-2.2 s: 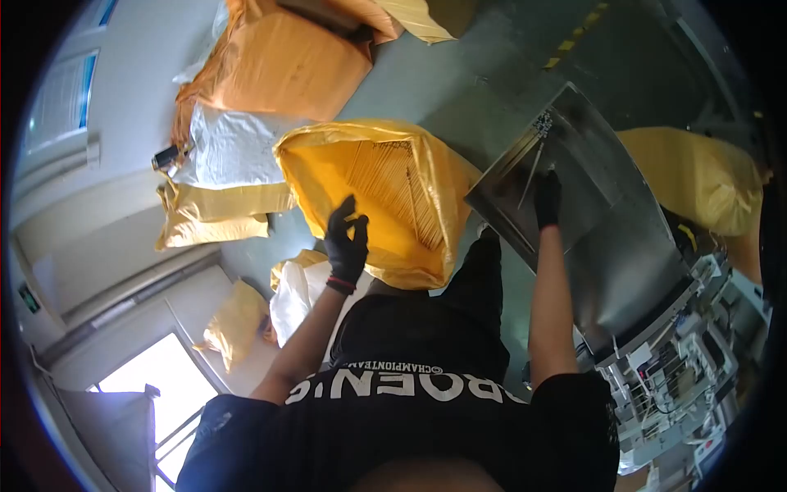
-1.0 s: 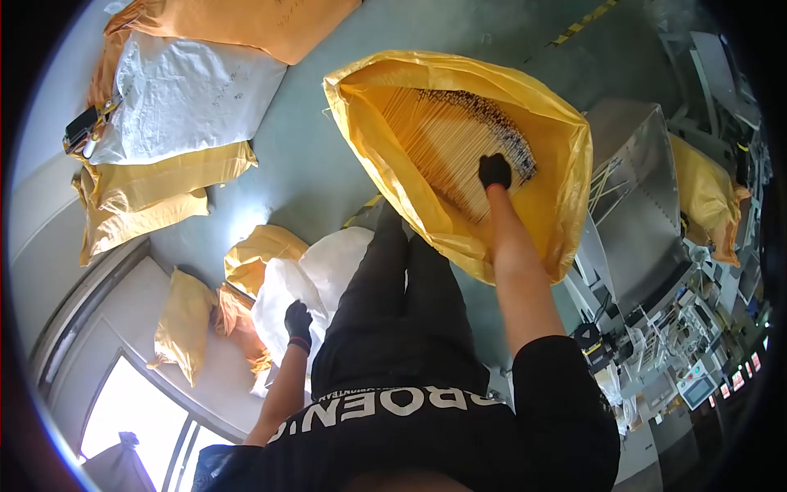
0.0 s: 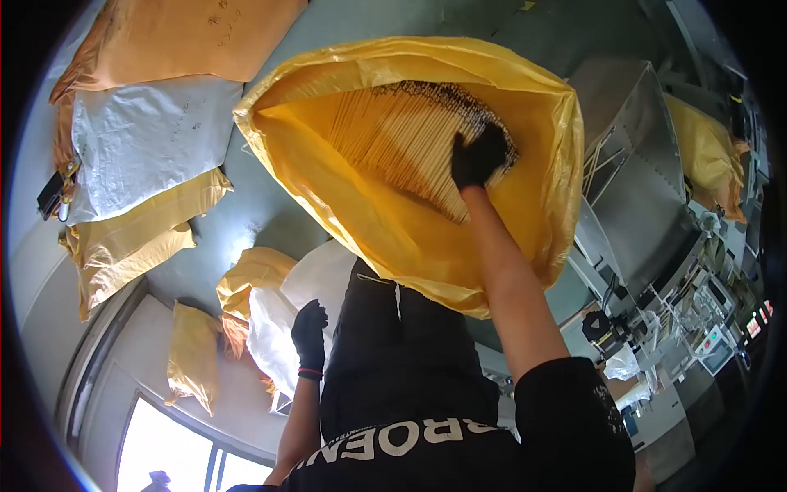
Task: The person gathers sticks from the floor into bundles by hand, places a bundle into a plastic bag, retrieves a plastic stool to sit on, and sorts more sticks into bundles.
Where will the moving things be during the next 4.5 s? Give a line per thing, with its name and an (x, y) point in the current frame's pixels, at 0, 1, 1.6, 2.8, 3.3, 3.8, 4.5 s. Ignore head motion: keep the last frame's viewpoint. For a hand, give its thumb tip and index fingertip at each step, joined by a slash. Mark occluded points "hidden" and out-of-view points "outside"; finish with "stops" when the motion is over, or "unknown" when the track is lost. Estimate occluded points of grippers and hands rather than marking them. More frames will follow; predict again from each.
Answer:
left hand: (316, 312)/(315, 302) (502, 282)/(479, 284) (533, 321)/(520, 315) (598, 357)/(594, 359) (609, 367)/(596, 371) (608, 379)/(600, 380) (605, 391)/(598, 390)
right hand: (459, 135)/(490, 120) (529, 329)/(534, 320) (476, 364)/(469, 362) (524, 372)/(522, 370) (560, 390)/(560, 389) (553, 402)/(551, 402) (564, 413)/(563, 412)

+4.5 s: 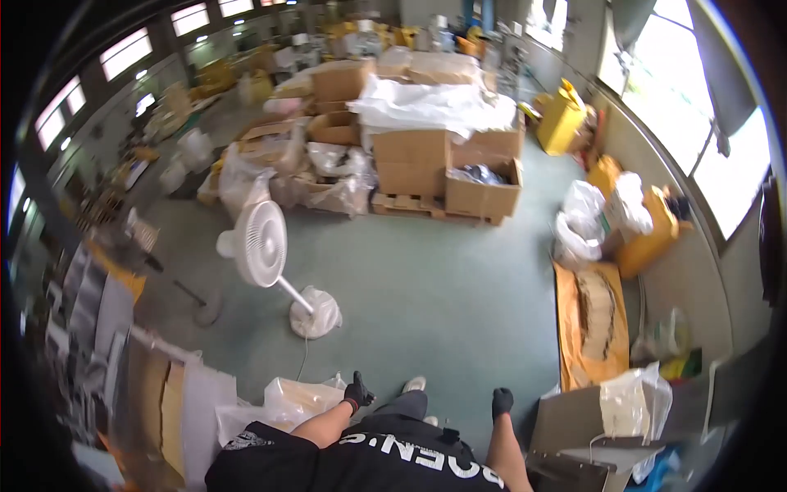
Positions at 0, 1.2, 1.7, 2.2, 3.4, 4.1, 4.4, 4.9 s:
bundle of black-banded bamboo sticks: hidden hidden hidden hidden hidden (601, 327) (617, 311) (624, 298)
left hand: (355, 370)/(370, 393) (590, 303)/(583, 306) (655, 319)/(650, 322) (604, 267)/(601, 270) (621, 305)/(620, 306) (625, 294)/(622, 295) (622, 305)/(619, 305) (627, 303)/(628, 299)
right hand: (495, 390)/(495, 389) (637, 364)/(643, 364) (644, 373)/(643, 376) (681, 341)/(681, 341) (596, 320)/(596, 326) (600, 324)/(598, 328) (608, 310)/(609, 313) (618, 314)/(619, 310)

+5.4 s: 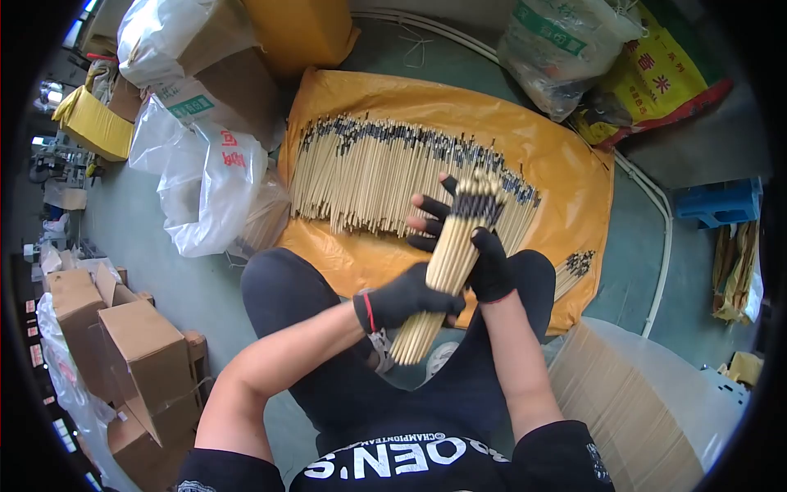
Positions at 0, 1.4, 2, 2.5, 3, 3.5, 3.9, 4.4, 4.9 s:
bundle of black-banded bamboo sticks: (449, 264) (443, 244) (443, 238) (449, 238) (448, 240) (454, 243) stops
left hand: (461, 303)/(460, 290) (468, 261)/(470, 245) (463, 254)/(463, 244) stops
right hand: (475, 246)/(443, 191) (472, 228)/(469, 226) (472, 222)/(472, 222) (472, 224)/(470, 217) (477, 222)/(476, 216) (480, 226)/(475, 221) (477, 229)/(478, 220) (469, 233)/(470, 222) (471, 231)/(470, 221)

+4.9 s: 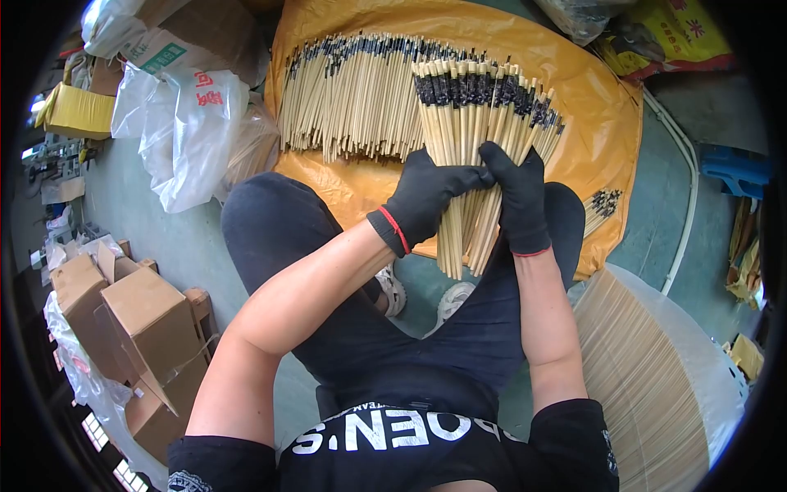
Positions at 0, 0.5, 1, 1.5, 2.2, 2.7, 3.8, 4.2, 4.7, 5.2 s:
bundle of black-banded bamboo sticks: (470, 160) (478, 160) (480, 161) (474, 162) (476, 163) (471, 158) (474, 160) (459, 152) (463, 154) (487, 162)
left hand: (487, 174)/(486, 163) (489, 169)/(487, 157) (491, 165)/(487, 155) (482, 162)/(480, 157) (482, 158)/(486, 149) (481, 159)/(483, 151) (487, 168)/(485, 156) (485, 159)/(483, 158) (508, 168)/(505, 168) (495, 170)/(492, 167)
right hand: (491, 146)/(490, 134) (508, 140)/(502, 127) (510, 146)/(504, 129) (502, 148)/(503, 131) (501, 144)/(497, 134) (505, 136)/(503, 131) (495, 141)/(501, 124) (618, 169)/(608, 162) (621, 223)/(623, 224) (511, 141)/(520, 133)

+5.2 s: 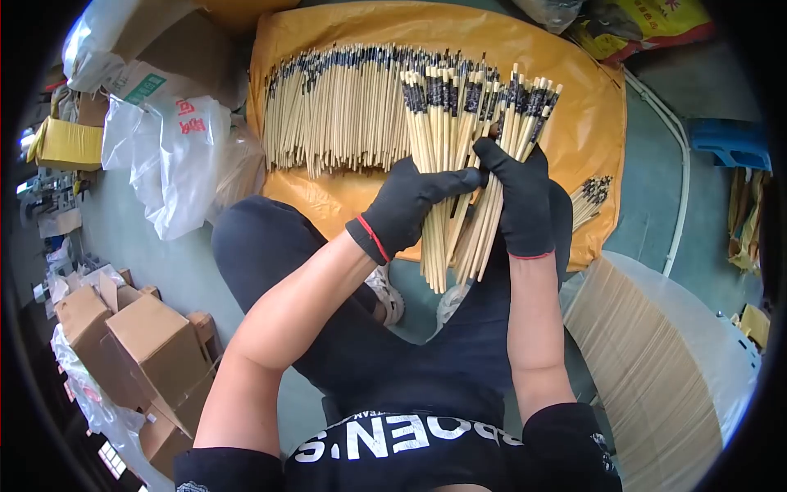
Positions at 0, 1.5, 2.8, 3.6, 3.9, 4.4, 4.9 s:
bundle of black-banded bamboo sticks: (461, 166) (467, 173) (476, 186) (544, 224) (585, 203) (649, 237) (636, 237)
left hand: (469, 174)/(468, 171) (474, 184)/(475, 175) (472, 179)/(466, 180) (485, 146)/(493, 158) (532, 157)/(534, 161) (535, 191)/(532, 195) (568, 208)/(566, 215)
right hand: (484, 143)/(492, 132) (484, 143)/(489, 145) (480, 150)/(486, 133) (588, 184)/(583, 166) (631, 160)/(626, 140) (696, 225)/(695, 216) (694, 236)/(693, 225)

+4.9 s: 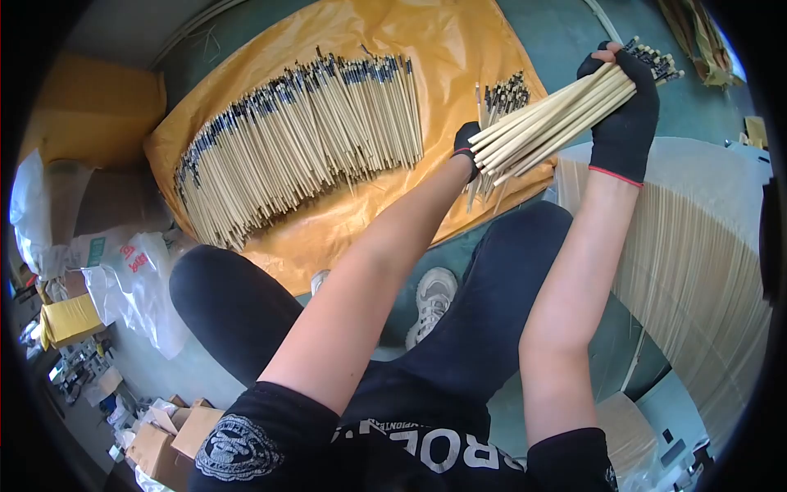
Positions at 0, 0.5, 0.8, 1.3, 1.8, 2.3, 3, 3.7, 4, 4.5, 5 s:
bundle of black-banded bamboo sticks: (568, 113) (358, 145) (329, 153) (337, 146) (327, 149) (326, 128) (70, 280) (113, 311) (126, 319) (155, 320) (163, 309)
left hand: (487, 131)/(492, 139) (312, 125)/(315, 125) (311, 130)/(317, 142) (314, 127)/(331, 133) (344, 142)/(350, 125) (353, 155)/(346, 139) (52, 284)/(55, 282) (177, 289)/(179, 288) (122, 309)/(124, 314) (144, 313)/(153, 315) (158, 299)/(158, 295)
right hand: (625, 59)/(613, 48) (335, 80)/(335, 82) (295, 112)/(299, 99) (314, 92)/(314, 88) (331, 60)/(315, 68) (323, 46)/(324, 22) (342, 43)/(318, 45) (289, 97)/(292, 97) (281, 112)/(290, 115) (288, 131)/(301, 133) (282, 142)/(293, 142)

